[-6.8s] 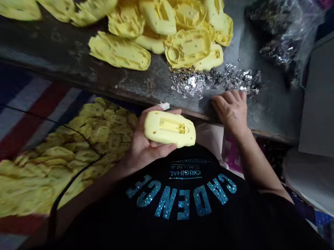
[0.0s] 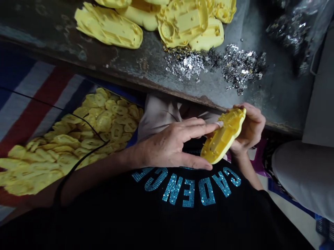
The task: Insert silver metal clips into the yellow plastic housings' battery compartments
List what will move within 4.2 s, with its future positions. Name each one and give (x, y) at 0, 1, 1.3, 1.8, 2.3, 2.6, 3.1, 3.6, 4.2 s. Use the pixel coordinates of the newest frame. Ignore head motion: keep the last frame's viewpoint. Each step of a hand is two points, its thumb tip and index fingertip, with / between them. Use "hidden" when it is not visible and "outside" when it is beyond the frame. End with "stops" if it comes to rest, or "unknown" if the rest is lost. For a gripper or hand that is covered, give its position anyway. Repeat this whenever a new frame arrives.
yellow plastic housing: (223, 135) (183, 116) (154, 103) (158, 100) (182, 113) (185, 118) (175, 111) (174, 108) (178, 113)
small silver metal clip: hidden hidden hidden (198, 75) (196, 103) (196, 109) hidden hidden hidden
small silver metal clip: hidden hidden hidden hidden hidden hidden hidden (204, 96) (202, 104)
left hand: (210, 170)/(225, 129) (172, 152)/(181, 89) (130, 126)/(153, 81) (139, 112)/(157, 79) (166, 119)/(185, 88) (172, 126)/(187, 91) (158, 116)/(173, 91) (153, 112)/(170, 88) (155, 113)/(177, 94)
right hand: (216, 140)/(240, 111) (189, 120)/(194, 94) (200, 88)/(198, 82) (203, 75)/(199, 78) (195, 102)/(194, 98) (193, 115)/(199, 105) (218, 86)/(214, 85) (208, 96)/(203, 97) (203, 101)/(203, 104)

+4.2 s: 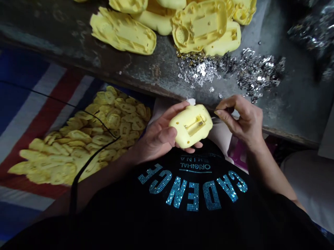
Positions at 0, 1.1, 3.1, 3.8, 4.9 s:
yellow plastic housing: (191, 126) (199, 140) hidden hidden hidden
yellow plastic housing: (199, 26) (199, 26) (198, 31) (206, 100) (198, 124)
small silver metal clip: (214, 114) (207, 137) hidden hidden hidden
left hand: (169, 128)/(190, 104) (176, 127)/(205, 119) (121, 127)/(108, 109) (203, 110)/(197, 107) (203, 115)/(188, 115)
right hand: (215, 110)/(216, 113) (222, 146)/(206, 141) (209, 22)/(223, 20) (260, 110)/(260, 107) (256, 113)/(256, 109)

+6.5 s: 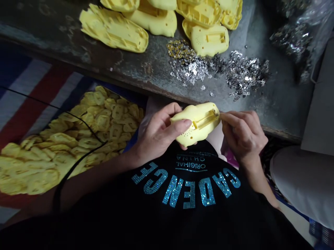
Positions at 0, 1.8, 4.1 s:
yellow plastic housing: (196, 123) (220, 114) hidden
left hand: (198, 122)/(182, 121) (208, 125)/(221, 99) unknown
right hand: (223, 120)/(218, 116) (229, 122)/(230, 109) (214, 120)/(216, 119)

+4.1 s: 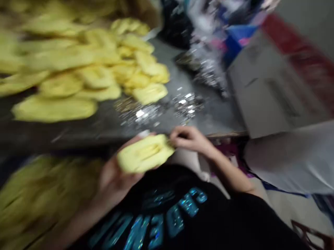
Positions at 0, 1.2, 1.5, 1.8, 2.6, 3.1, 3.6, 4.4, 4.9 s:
yellow plastic housing: hidden (159, 163) (158, 162) (160, 161) (177, 159) (177, 159) (141, 157) (139, 150) (142, 150)
right hand: (162, 148)/(170, 145) (160, 160)/(174, 154) (161, 155)/(173, 155) (165, 156)/(166, 142) (179, 156)/(182, 138) (180, 157)/(181, 138) (169, 129)/(164, 121) (170, 122)/(172, 121) (172, 126)/(169, 123)

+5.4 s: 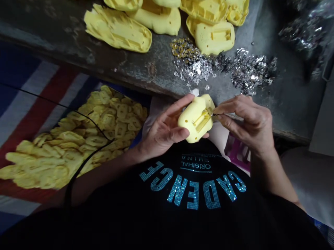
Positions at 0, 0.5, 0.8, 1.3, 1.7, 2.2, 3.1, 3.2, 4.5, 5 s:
yellow plastic housing: (197, 119) (197, 125) (197, 126) (197, 124) (214, 124) (231, 136) hidden hidden hidden hidden
yellow plastic housing: (214, 37) (214, 37) (214, 37) (214, 37) (214, 37) (214, 37) (214, 37) (214, 37) (194, 119) (196, 125)
left hand: (192, 135)/(198, 94) (192, 137)/(201, 96) (192, 137)/(201, 96) (191, 135)/(201, 99) (217, 161)/(221, 108) (224, 174)/(237, 129) unknown
right hand: (215, 117)/(213, 116) (214, 122)/(209, 122) (213, 123)/(205, 121) (219, 119)/(212, 118) (213, 126)/(216, 100) (227, 136)/(242, 107) (220, 52)/(222, 31) (219, 53)/(222, 32) (242, 103)/(239, 98) (242, 110)/(242, 111)

